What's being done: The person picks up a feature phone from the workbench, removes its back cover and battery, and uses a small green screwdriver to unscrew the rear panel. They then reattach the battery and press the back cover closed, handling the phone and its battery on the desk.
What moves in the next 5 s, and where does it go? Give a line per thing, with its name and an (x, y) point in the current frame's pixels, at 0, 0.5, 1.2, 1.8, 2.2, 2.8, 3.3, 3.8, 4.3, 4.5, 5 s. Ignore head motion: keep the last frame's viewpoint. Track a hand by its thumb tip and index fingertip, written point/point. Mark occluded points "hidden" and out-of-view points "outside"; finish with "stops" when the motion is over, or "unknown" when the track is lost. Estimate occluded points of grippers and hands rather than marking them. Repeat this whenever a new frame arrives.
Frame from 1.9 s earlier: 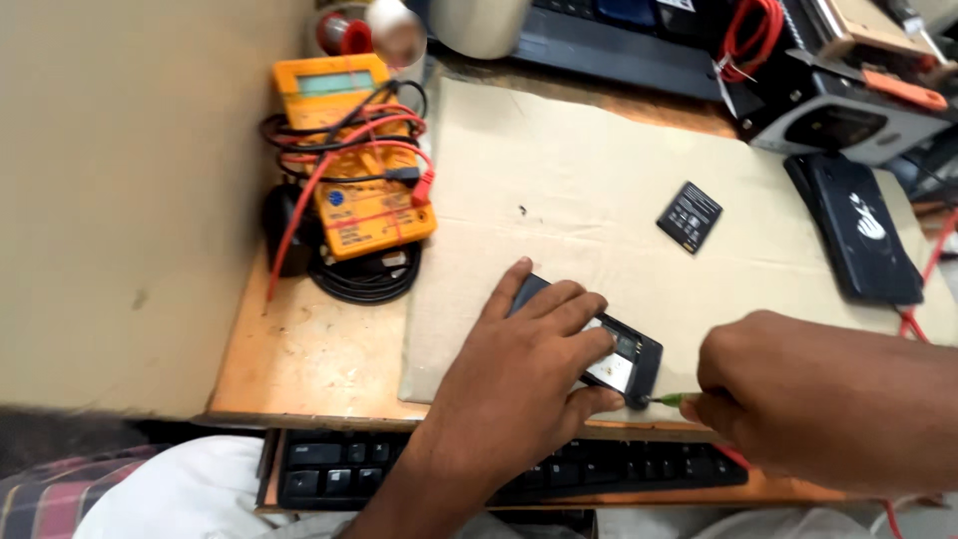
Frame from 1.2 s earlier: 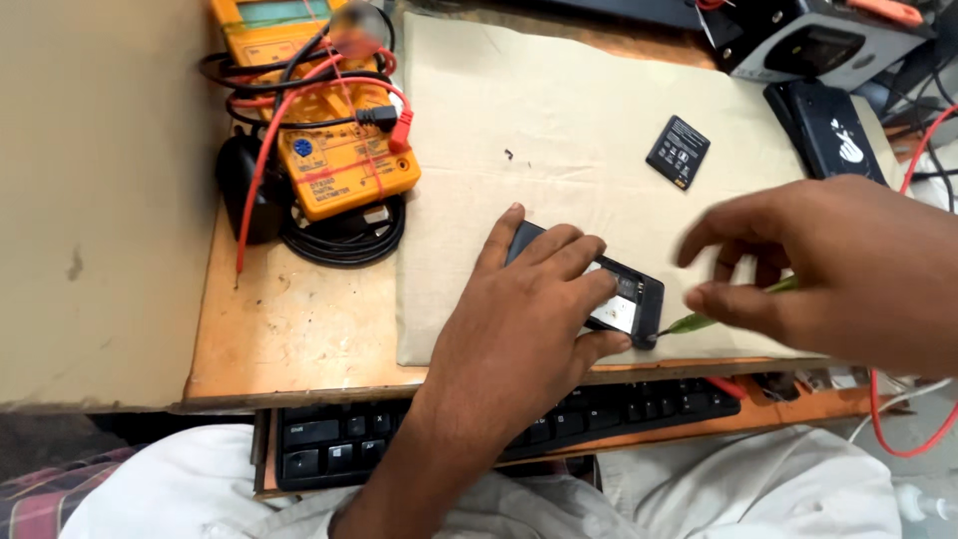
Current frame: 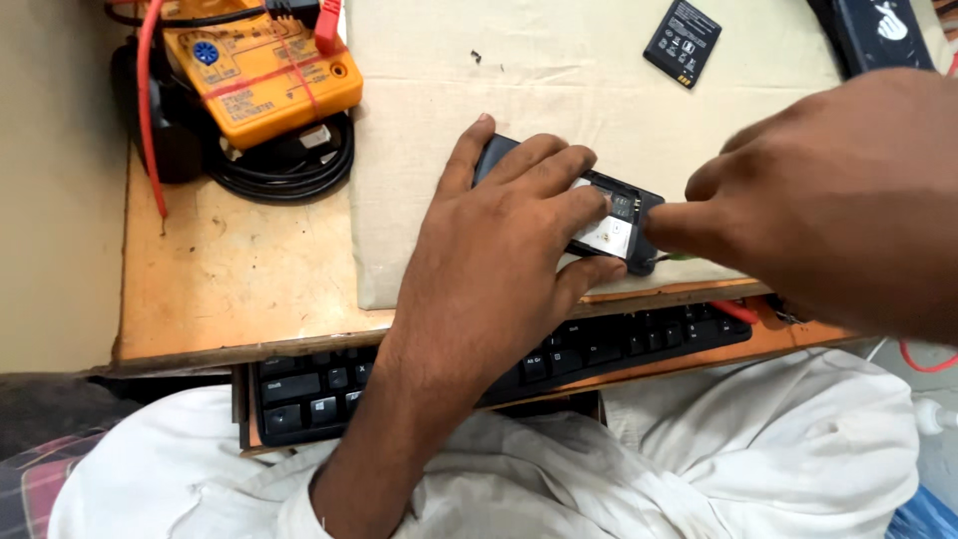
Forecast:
black feature phone: (573, 204) (566, 199) (590, 219) (592, 215) (591, 213) (593, 212) (596, 210) (607, 205) (593, 163) (628, 149) (618, 148)
green screwdriver: (681, 256) (720, 245) (797, 225) (724, 241) (710, 244) (773, 196) (788, 208) (794, 256) (735, 271) (752, 203) (746, 119)
tiny dark screw: hidden hidden hidden hidden hidden hidden hidden (663, 233) (622, 239) (645, 164) (584, 104)
left hand: (608, 275)/(590, 215) (732, 276)/(756, 225) (614, 282)/(644, 154) (613, 272)/(635, 147) (610, 271)/(631, 146) (612, 269)/(625, 156) (621, 266)/(638, 157) (636, 260)/(651, 166) (649, 217)/(643, 107) (752, 164)/(722, 81) outside
right hand: (781, 283)/(683, 226) (732, 172)/(693, 64) (750, 252)/(828, 225) (778, 242)/(860, 258) (760, 250)/(819, 231) (727, 220)/(693, 171) (777, 240)/(758, 183) (811, 269)/(807, 253) (753, 284)/(754, 266) (784, 208)/(763, 197) (771, 119)/(767, 111)

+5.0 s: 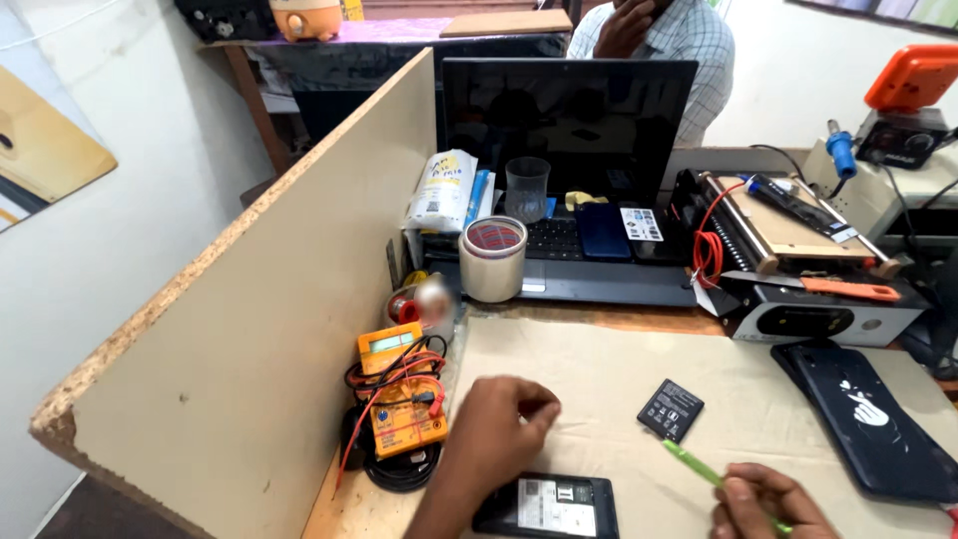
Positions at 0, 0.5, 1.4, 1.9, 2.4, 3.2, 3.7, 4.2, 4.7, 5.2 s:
black feature phone: (545, 506) (547, 504) (558, 520) (557, 520) (557, 519) (567, 523) (580, 530) (574, 515) (576, 528) (567, 519)
green screwdriver: (716, 479) (711, 494) (630, 464) (615, 466) (581, 449) (605, 464) (603, 465) (600, 466) (598, 467) (614, 454)
tiny dark screw: (581, 453) (552, 411) stops
left hand: (554, 413)/(554, 407) (566, 519)/(548, 444) (576, 538)/(563, 493) (557, 520)/(562, 489) (576, 538)/(563, 491) outside/(563, 496) (560, 523)/(567, 502) (568, 506)/(567, 490) (569, 529)/(572, 500) outside/(564, 489)
right hand: (732, 484)/(734, 475) (720, 484)/(720, 460) (626, 456)/(623, 440) (608, 443)/(641, 459) (593, 454)/(632, 457) (619, 470)/(658, 490) (620, 466)/(645, 474) (629, 494)/(656, 463) (620, 477)/(651, 490) (571, 454)/(587, 459)

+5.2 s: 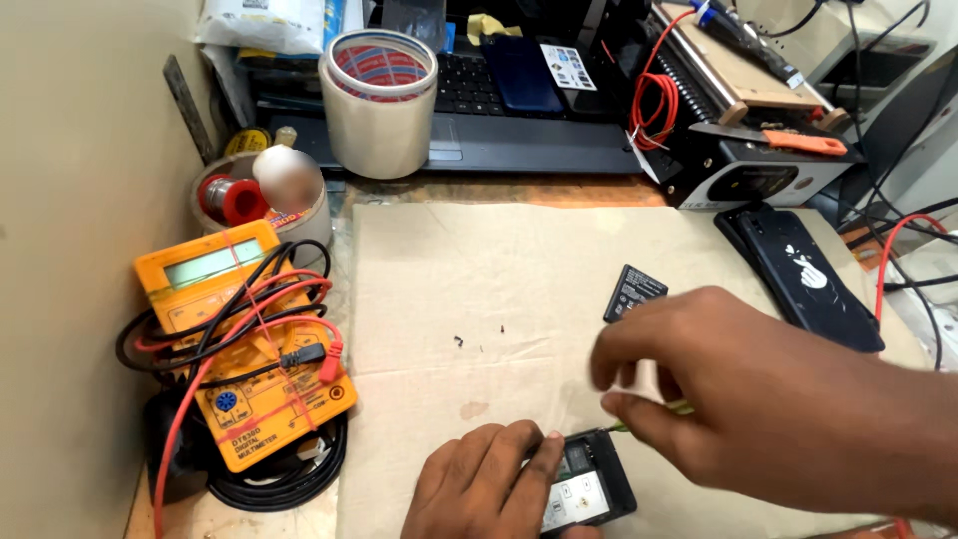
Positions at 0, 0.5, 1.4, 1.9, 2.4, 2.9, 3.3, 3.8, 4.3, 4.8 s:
black feature phone: (560, 485) (556, 489) (556, 491) (558, 491) (559, 491) (562, 495) (574, 509) outside outside outside
green screwdriver: (666, 412) (652, 417) (620, 422) (644, 404) (647, 412) (688, 391) (710, 429) (718, 407) (745, 408) (767, 417)
tiny dark screw: hidden hidden hidden hidden hidden (632, 446) (660, 472) (616, 453) (572, 434) (530, 415)
left hand: (591, 525)/(546, 441) (595, 533)/(543, 443) outside/(542, 451) outside/(544, 449) outside/(545, 446) outside/(554, 445) (616, 528)/(566, 445) (587, 447)/(582, 436) (529, 417)/(521, 383) outside/(552, 521)
right hand: (598, 422)/(612, 419) (625, 460)/(559, 415) (654, 443)/(611, 396) (636, 434)/(598, 396) (665, 425)/(629, 400) (714, 416)/(689, 392) (734, 450)/(726, 425) (767, 421)/(770, 401) (789, 443)/(803, 430) (793, 452)/(799, 430)

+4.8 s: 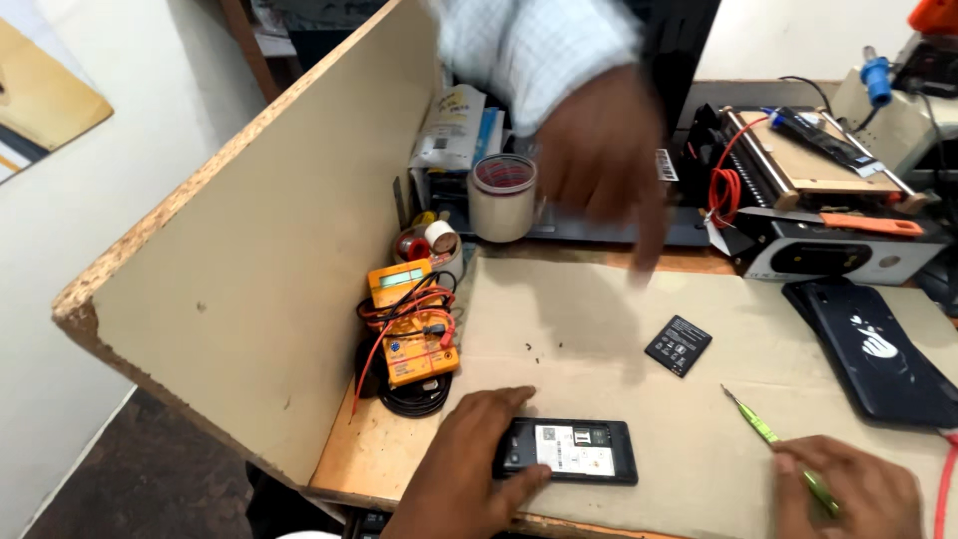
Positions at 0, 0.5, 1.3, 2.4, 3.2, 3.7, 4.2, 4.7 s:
black feature phone: (563, 451) (611, 434) (633, 428) (681, 429) (691, 436) stops
left hand: (541, 476)/(526, 394) (572, 432)/(551, 363) (615, 439)/(567, 366) (609, 467)/(602, 424) (526, 348)/(521, 347) (554, 347)/(555, 343) (534, 298)/(515, 280) (509, 296)/(500, 290)
right hand: (764, 453)/(771, 437) (629, 458)/(626, 418) (688, 438)/(636, 420) (697, 461)/(672, 398) (714, 469)/(701, 405) (718, 470)/(701, 408) (717, 470)/(699, 411) (718, 465)/(697, 401)

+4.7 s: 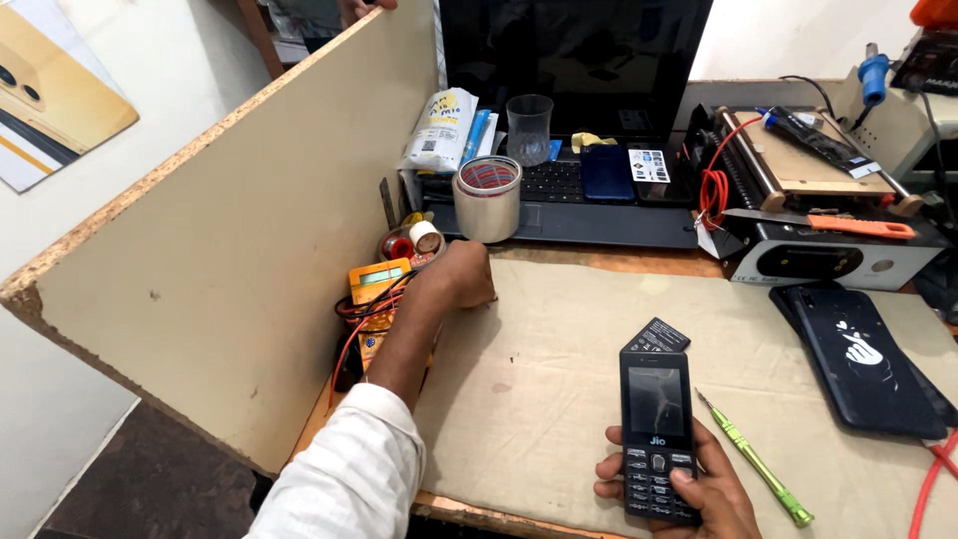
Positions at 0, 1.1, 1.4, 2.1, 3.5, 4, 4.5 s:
black feature phone: (659, 437) (659, 439) (658, 438) (659, 437) (549, 461) (523, 410) (522, 410)
left hand: (483, 296)/(476, 290) (484, 298)/(488, 291) (477, 301)/(485, 291) (505, 296)/(507, 282) (472, 419)/(534, 372) (459, 370)/(497, 334) (458, 372)/(498, 338)
right hand: (673, 469)/(661, 404) (674, 470)/(661, 407) (674, 473)/(661, 410) (680, 471)/(659, 407) (697, 457)/(702, 490) (730, 458)/(745, 441) (677, 365)/(629, 325)

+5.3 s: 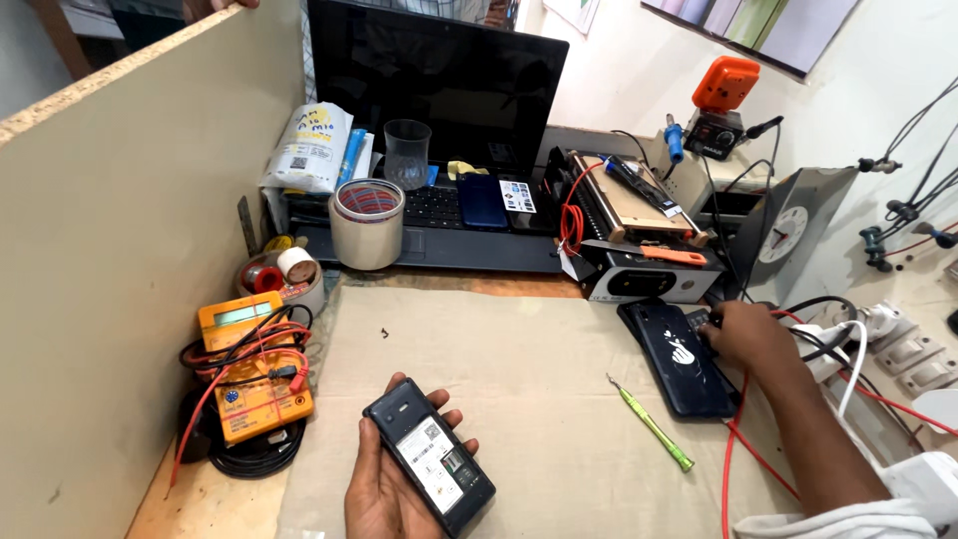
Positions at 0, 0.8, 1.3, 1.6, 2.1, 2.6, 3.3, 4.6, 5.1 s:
black feature phone: (428, 455) (430, 457) (411, 407) (410, 411) (430, 451) (426, 451) (433, 463) (415, 479) (443, 475)
small metal pry piece: hidden hidden hidden hidden hidden hidden hidden (539, 415) (531, 459)
left hand: (356, 416)/(399, 381) (360, 422)/(405, 380) (387, 368)/(430, 362) (389, 368)/(436, 366) (360, 413)/(408, 371) (359, 405)/(407, 373) (367, 430)/(407, 381) (352, 438)/(399, 386) (421, 412)/(416, 376)
right hand: (702, 329)/(712, 317) (655, 364)/(679, 316) (852, 289)/(859, 270) outside outside outside (581, 353)/(582, 359) (537, 430)/(539, 420) (537, 465)/(530, 461)

